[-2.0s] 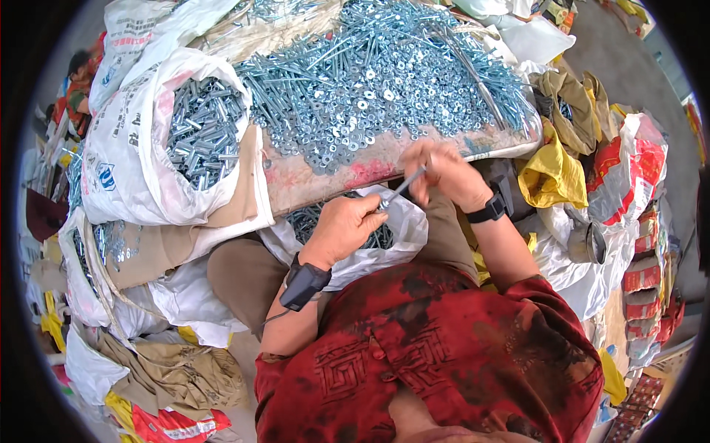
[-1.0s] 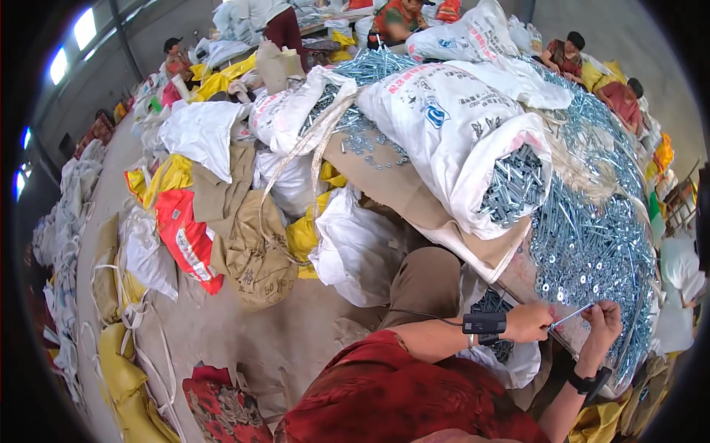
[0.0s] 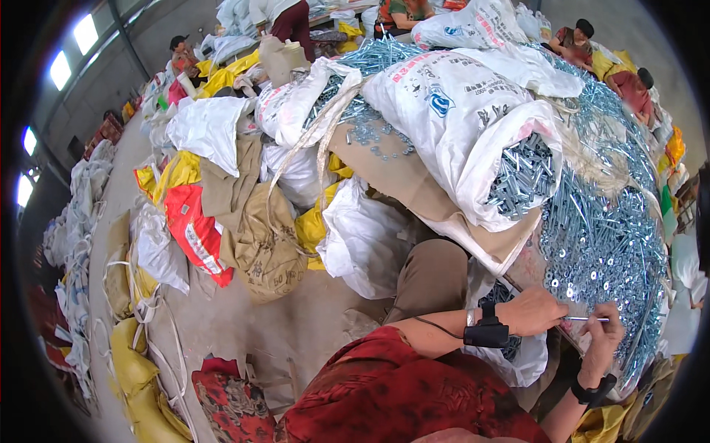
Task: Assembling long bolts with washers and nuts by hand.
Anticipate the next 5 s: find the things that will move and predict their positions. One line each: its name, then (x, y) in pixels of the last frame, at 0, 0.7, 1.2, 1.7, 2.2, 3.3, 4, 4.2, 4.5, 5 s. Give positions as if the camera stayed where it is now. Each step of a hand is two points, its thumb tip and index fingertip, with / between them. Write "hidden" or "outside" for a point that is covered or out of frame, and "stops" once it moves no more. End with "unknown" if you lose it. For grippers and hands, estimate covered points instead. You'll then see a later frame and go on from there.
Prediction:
long steel bolt: hidden hidden hidden hidden hidden (592, 320) (557, 329) (560, 312) (552, 322) (546, 320)
short metal sleeve: hidden hidden hidden hidden (530, 259) (545, 282) (542, 310) (553, 296) (547, 308) (541, 313)
left hand: (554, 321)/(557, 309) (552, 274)/(548, 269) (556, 313)/(553, 309) (556, 321)/(555, 315) (541, 265)/(545, 275) (551, 266)/(553, 272) (556, 299)/(559, 307) (553, 279)/(554, 290) (554, 290)/(551, 299) (547, 299)/(539, 303)
right hand: (591, 317)/(595, 312) (596, 312)/(579, 286) (592, 300)/(588, 300) (579, 315)/(567, 331) (580, 280)/(575, 287) (600, 314)/(603, 318) (562, 345)/(564, 339) (565, 336)/(564, 334) (559, 341)/(558, 342) (554, 340)/(553, 340)

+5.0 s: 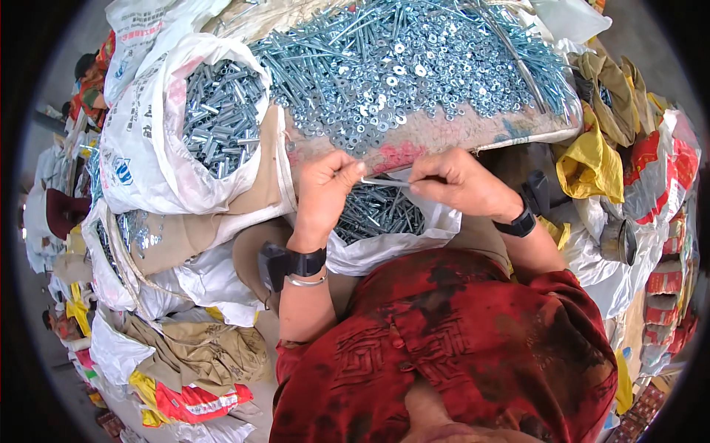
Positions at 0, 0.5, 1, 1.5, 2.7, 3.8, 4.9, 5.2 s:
long steel bolt: (385, 183) (374, 164) (364, 146) (361, 148) (332, 206) (338, 202) (414, 209) (381, 185)
short metal sleeve: (375, 182) (377, 177) (379, 173) (378, 174) (346, 231) (351, 227) (370, 215) (377, 210)
left hand: (363, 166)/(360, 178) (384, 155)/(398, 164) (386, 164)/(388, 169) (386, 165)/(387, 170) (355, 225)/(355, 232) (361, 221)/(361, 226) (384, 224)/(375, 223) (380, 220)/(370, 225)
right hand: (417, 190)/(418, 190) (354, 174)/(357, 140) (465, 109)/(454, 101) (460, 109)/(446, 95) (435, 108)/(435, 106) (412, 129)/(412, 127) (455, 197)/(441, 193) (415, 136)/(417, 126)

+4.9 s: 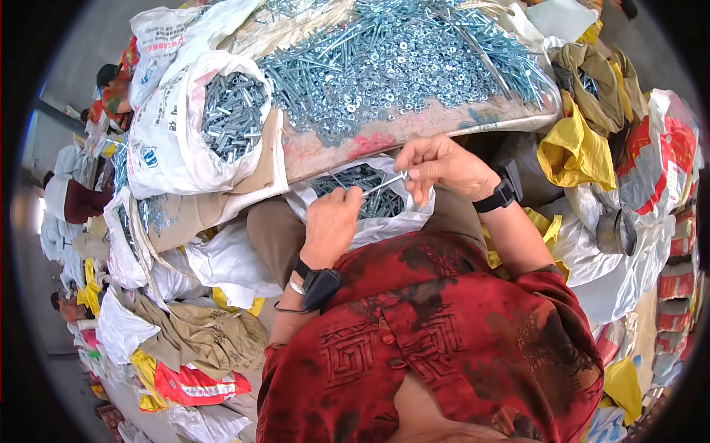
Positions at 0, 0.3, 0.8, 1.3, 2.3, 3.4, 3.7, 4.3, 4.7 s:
long steel bolt: (382, 185) (359, 170) (373, 179) (386, 189) (346, 155) hidden hidden hidden hidden
short metal sleeve: (350, 195) (355, 191) (366, 200) (375, 208) (346, 183) hidden hidden hidden hidden
handful of metal sleeves: hidden hidden hidden hidden hidden hidden hidden (271, 103) (279, 130)
left hand: (361, 202)/(353, 201) (358, 200)/(349, 204) (372, 211)/(368, 217) (378, 217)/(363, 219) (359, 201)/(346, 210) (251, 135)/(245, 127) (250, 112)/(250, 111) (258, 92)/(264, 92) (290, 134)/(288, 130)
right hand: (411, 169)/(400, 167) (388, 128)/(391, 120) (383, 153)/(384, 154) (399, 157)/(399, 157) (392, 140)/(369, 152) (390, 117)/(398, 115) stops

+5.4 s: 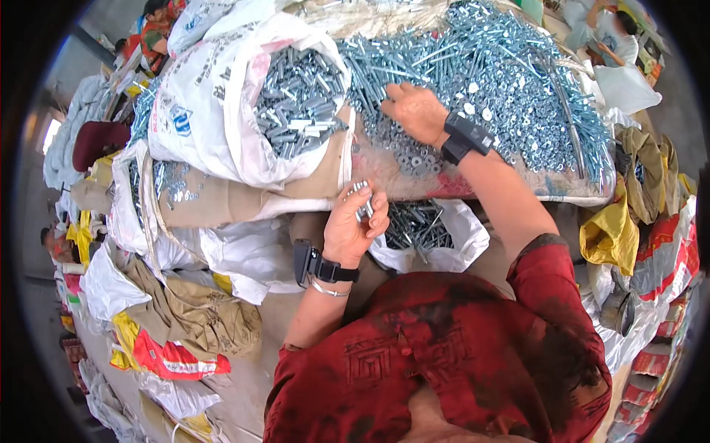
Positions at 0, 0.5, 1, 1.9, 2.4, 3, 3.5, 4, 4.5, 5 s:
long steel bolt: hidden (484, 168) (458, 232) (433, 214) (448, 208) (441, 173) (435, 163) (437, 173) (444, 177) (455, 175)
handful of metal sleeves: (362, 202) (388, 215) (409, 223) (413, 225) (440, 238) (437, 204) (426, 195) (429, 206) (439, 209) (437, 203)
left hand: (364, 187)/(373, 181) (385, 198)/(400, 209) (404, 199)/(417, 210) (426, 202)/(435, 202) (456, 231)/(455, 229) (452, 195)/(452, 195) (445, 194)/(445, 189) (449, 204)/(448, 200) (456, 202)/(456, 199) (450, 208)/(449, 207)
right hand: (399, 110)/(393, 106) (486, 158)/(494, 156) (481, 249)/(481, 240) (452, 232)/(474, 201) (489, 154)/(491, 146) (508, 156)/(506, 149) (495, 162)/(494, 158) (492, 157)/(493, 153) (478, 171)/(485, 164) (481, 175)/(485, 175)

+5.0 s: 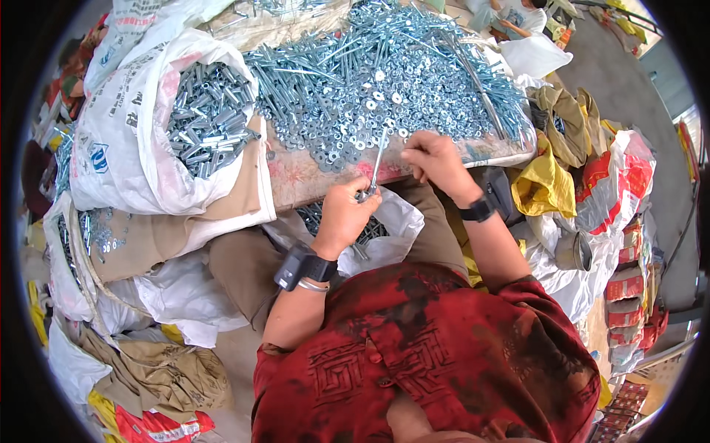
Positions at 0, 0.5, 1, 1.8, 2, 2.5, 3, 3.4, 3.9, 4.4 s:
long steel bolt: (377, 163) (414, 197) (409, 181) (399, 171) (401, 179) (384, 176) (370, 161) (311, 139) (379, 164) (388, 183)
handful of metal sleeves: (365, 194) (383, 218) (382, 206) (375, 201) (374, 206) (359, 203) (347, 197) (298, 187) (348, 203) (353, 215)
left hand: (379, 195)/(378, 195) (391, 218)/(383, 211) (390, 207)/(387, 193) (385, 207)/(378, 197) (386, 209)/(377, 198) (368, 204)/(359, 192) (368, 199)/(365, 184) (320, 181)/(312, 172) (361, 205)/(351, 195) (373, 212)/(368, 201)
right hand: (403, 157)/(407, 157) (445, 169)/(439, 169) (439, 147)/(421, 146) (421, 150)/(418, 146) (424, 148)/(422, 145) (410, 149)/(410, 146) (362, 171)/(349, 169) (375, 161)/(344, 156) (360, 161)/(366, 173) (370, 185)/(377, 201)

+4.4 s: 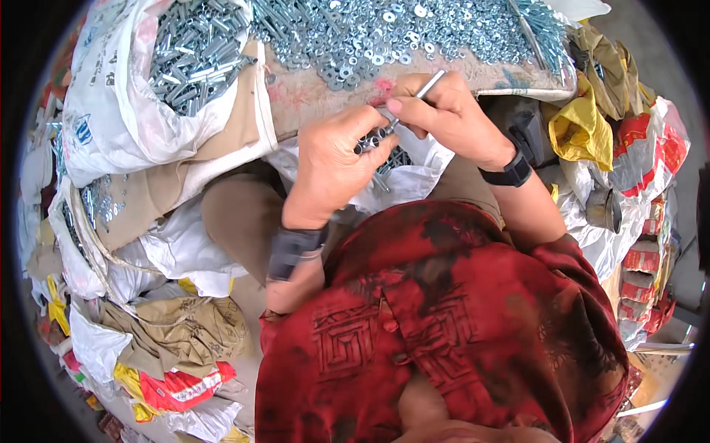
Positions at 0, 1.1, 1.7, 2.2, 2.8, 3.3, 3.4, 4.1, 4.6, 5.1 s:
long steel bolt: hidden hidden hidden hidden hidden hidden hidden (440, 57) (371, 121) (331, 100)
handful of metal sleeves: (369, 142) (321, 117) (319, 114) (301, 114) (291, 110) (327, 112) (339, 109) (321, 114) (322, 120) (346, 126)
left hand: (394, 139)/(388, 125) (351, 116)/(346, 114) (351, 108)/(344, 105) (329, 105)/(324, 102) (299, 91)/(307, 90) (339, 96)/(341, 104) (354, 97)/(355, 105) (305, 87)/(329, 92) (299, 93)/(326, 96) (348, 109)/(361, 102)
right hand: (391, 104)/(400, 124) (391, 199)/(393, 188) (370, 187)/(347, 174) (374, 213)/(366, 205) (399, 180)/(391, 170) (381, 17)/(382, 15) outside (446, 36)/(451, 33) (403, 138)/(400, 126) (342, 112)/(344, 67)

